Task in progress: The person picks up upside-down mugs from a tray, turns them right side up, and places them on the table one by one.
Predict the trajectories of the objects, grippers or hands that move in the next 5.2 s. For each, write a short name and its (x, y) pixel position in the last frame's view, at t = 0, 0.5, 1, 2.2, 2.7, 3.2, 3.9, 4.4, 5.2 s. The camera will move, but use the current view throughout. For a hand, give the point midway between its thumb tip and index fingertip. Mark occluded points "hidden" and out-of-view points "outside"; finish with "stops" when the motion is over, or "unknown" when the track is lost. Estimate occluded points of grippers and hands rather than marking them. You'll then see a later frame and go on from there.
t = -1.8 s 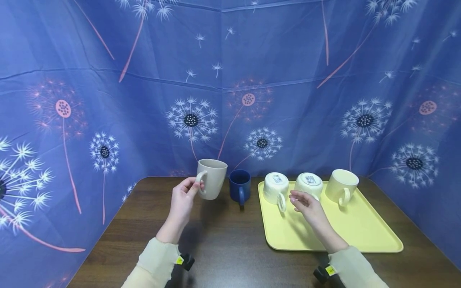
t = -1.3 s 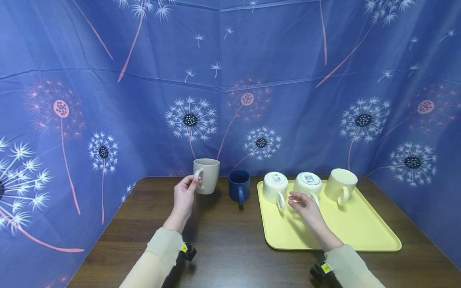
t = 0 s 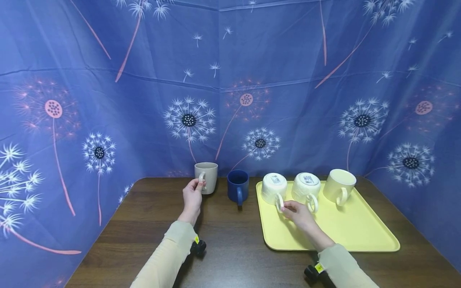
white embossed mug: (274, 190) (275, 190) (275, 191) (277, 200) (279, 201) (278, 207) (276, 213) (272, 220) (265, 231)
left hand: (206, 182) (207, 184) (206, 190) (205, 199) (206, 193) (216, 192) (239, 199) (252, 201) (265, 207)
right hand: (286, 209) (287, 208) (288, 205) (295, 199) (296, 196) (297, 199) (295, 200) (291, 204) (282, 212)

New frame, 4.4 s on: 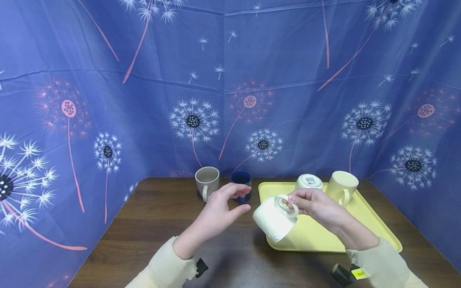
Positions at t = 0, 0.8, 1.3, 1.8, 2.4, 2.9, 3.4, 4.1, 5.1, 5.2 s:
white embossed mug: (274, 218) (267, 229) (265, 232) (265, 233) (262, 231) (259, 226) (261, 225) (263, 226) (271, 227) (272, 227)
left hand: (254, 200) (267, 206) (272, 212) (271, 214) (266, 212) (259, 207) (258, 206) (258, 207) (261, 214) (262, 214)
right hand: (293, 204) (284, 211) (281, 213) (279, 214) (276, 210) (280, 207) (275, 210) (275, 212) (278, 210) (278, 209)

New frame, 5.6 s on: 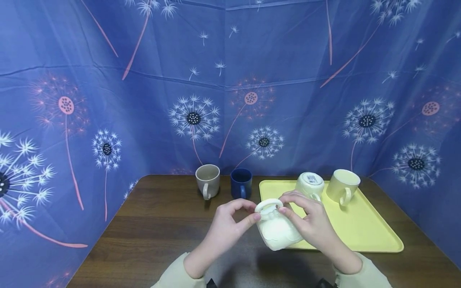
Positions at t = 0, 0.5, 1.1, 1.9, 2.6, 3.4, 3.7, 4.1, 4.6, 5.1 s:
white embossed mug: (278, 228) (281, 232) (280, 240) (277, 244) (276, 248) (270, 236) (264, 227) (254, 215) (241, 202) (218, 191)
left hand: (265, 213) (268, 213) (272, 223) (271, 232) (267, 242) (257, 238) (250, 233) (239, 224) (223, 216) (202, 207)
right hand: (284, 209) (285, 214) (279, 223) (275, 228) (272, 233) (282, 219) (288, 214) (293, 207) (301, 201) (310, 197)

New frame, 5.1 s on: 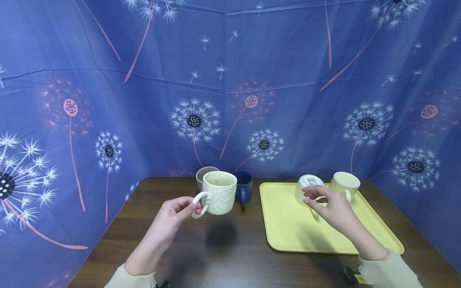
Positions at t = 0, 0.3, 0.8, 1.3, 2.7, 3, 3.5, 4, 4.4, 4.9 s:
white embossed mug: (218, 193) (206, 188) (189, 179) (178, 176) (178, 179) (178, 180) (175, 182) stops
left hand: (203, 208) (193, 204) (179, 196) (170, 192) (172, 186) (173, 187) (173, 191) (172, 196) (171, 199) (170, 204)
right hand: (309, 198) (313, 199) (320, 198) (322, 200) (322, 212) stops

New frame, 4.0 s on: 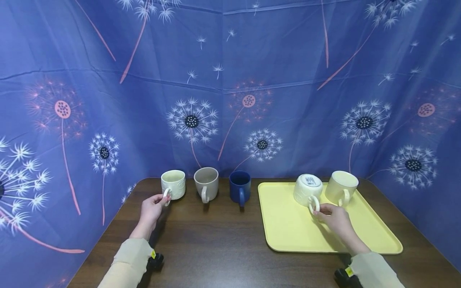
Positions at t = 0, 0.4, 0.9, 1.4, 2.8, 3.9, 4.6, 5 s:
white embossed mug: (308, 191) (308, 191) (308, 192) (308, 194) (309, 199) (301, 202) (291, 209) (283, 219)
left hand: (170, 198) (168, 201) (168, 206) (165, 206) (186, 196) (212, 192) (247, 196) (262, 204)
right hand: (321, 213) (320, 213) (321, 210) (322, 206) (324, 201) (321, 199) (313, 208) (304, 214)

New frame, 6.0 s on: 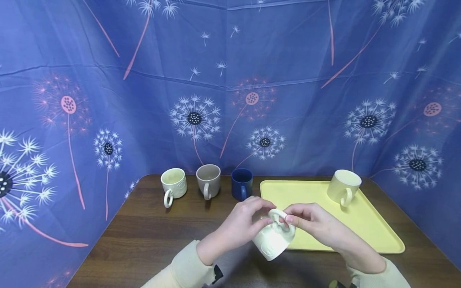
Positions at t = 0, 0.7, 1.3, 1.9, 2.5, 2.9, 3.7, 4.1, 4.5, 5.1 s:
white embossed mug: (274, 235) (270, 243) (266, 238) (263, 234) (261, 230) (263, 229) (269, 230) (272, 231) (276, 234) (280, 236)
left hand: (280, 216) (275, 222) (268, 222) (262, 218) (257, 215) (260, 215) (263, 216) (264, 217) (266, 222) (269, 220)
right hand: (289, 224) (285, 226) (286, 218) (283, 221) (278, 218) (279, 218) (281, 216) (282, 215) (283, 218) (283, 219)

